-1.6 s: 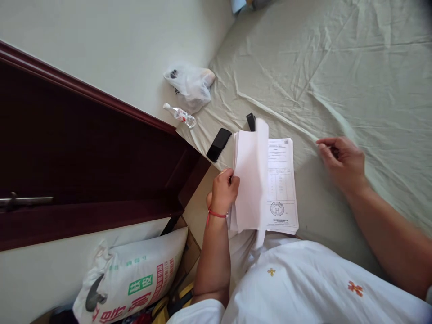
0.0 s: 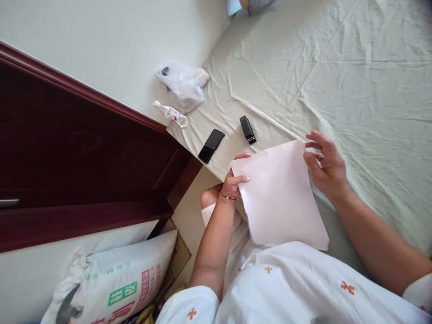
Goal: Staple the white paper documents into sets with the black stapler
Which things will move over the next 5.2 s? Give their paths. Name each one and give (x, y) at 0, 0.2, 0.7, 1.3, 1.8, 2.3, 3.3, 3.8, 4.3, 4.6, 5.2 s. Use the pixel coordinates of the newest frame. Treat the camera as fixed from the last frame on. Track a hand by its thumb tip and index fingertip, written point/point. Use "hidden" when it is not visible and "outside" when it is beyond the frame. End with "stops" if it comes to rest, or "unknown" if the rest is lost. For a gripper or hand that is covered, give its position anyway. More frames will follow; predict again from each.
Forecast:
stack of white paper documents: (280, 196) (281, 197) (283, 200) (282, 195) (283, 195) (287, 191) (292, 188) (296, 173) (297, 169) stops
left hand: (250, 178)/(248, 156) (254, 178)/(253, 158) (255, 167)/(256, 155) (252, 165)/(256, 163) (252, 171)/(256, 182) (255, 184)/(264, 189) (250, 152)/(252, 157) (251, 145)/(251, 147) (252, 140)/(249, 145) (247, 143)/(244, 129) (242, 145)/(248, 129)
right hand: (303, 155)/(306, 133) (293, 158)/(289, 142) (282, 157)/(276, 150) (272, 151)/(273, 157) (269, 150)/(267, 152) (264, 139)/(266, 145) (263, 141)/(266, 146) (262, 133)/(266, 137) stops

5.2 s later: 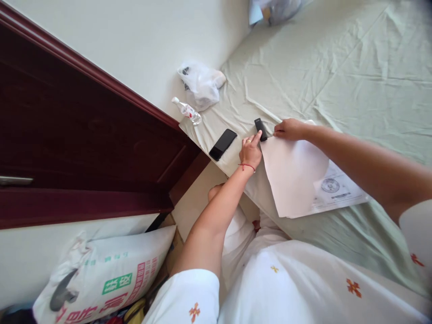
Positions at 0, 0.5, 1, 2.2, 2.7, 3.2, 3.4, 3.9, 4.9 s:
stack of white paper documents: (305, 175) (302, 189) (288, 190) (275, 166) (286, 166) (279, 162) (281, 160) (279, 167) (279, 171)
left hand: (255, 147)/(262, 132) (274, 175)/(272, 172) (269, 191)/(271, 185) (255, 184)/(252, 174) (270, 187)/(269, 180) (262, 182)/(263, 180) (254, 178)/(260, 184) (253, 172)/(254, 170) (250, 173)/(256, 177)
right hand: (275, 135)/(277, 139) (275, 139)/(276, 144) (259, 147)/(262, 153) (304, 183)/(296, 178) (303, 175)/(303, 177) (304, 170)/(302, 168) (305, 169)/(304, 167) (302, 174)/(299, 172) (303, 167)/(313, 171)

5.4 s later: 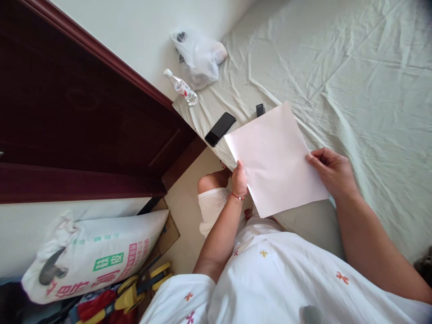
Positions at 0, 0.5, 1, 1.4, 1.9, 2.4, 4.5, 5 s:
stack of white paper documents: (277, 161) (274, 162) (273, 161) (275, 154) (273, 157) (267, 159) (260, 163) (260, 164)
right hand: (304, 156)/(308, 162) (302, 158)/(305, 162) (300, 160)/(305, 162) (307, 156)/(312, 159) (305, 157)/(308, 158) (299, 160)/(306, 165) (220, 229)/(222, 230) (234, 205)/(232, 210)

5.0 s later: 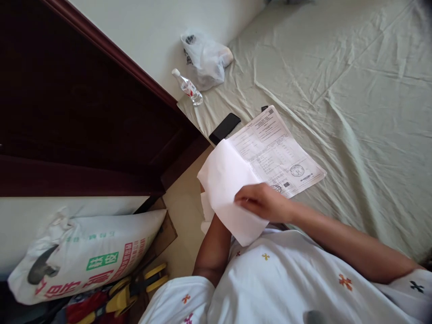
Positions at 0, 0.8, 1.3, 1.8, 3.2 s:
stack of white paper documents: (267, 162) (277, 157) (276, 157) (273, 158) (264, 166)
right hand: (241, 200)/(239, 206) (311, 167)/(309, 165) (313, 166)/(307, 167) (311, 163)/(308, 164) (223, 225)/(235, 221)

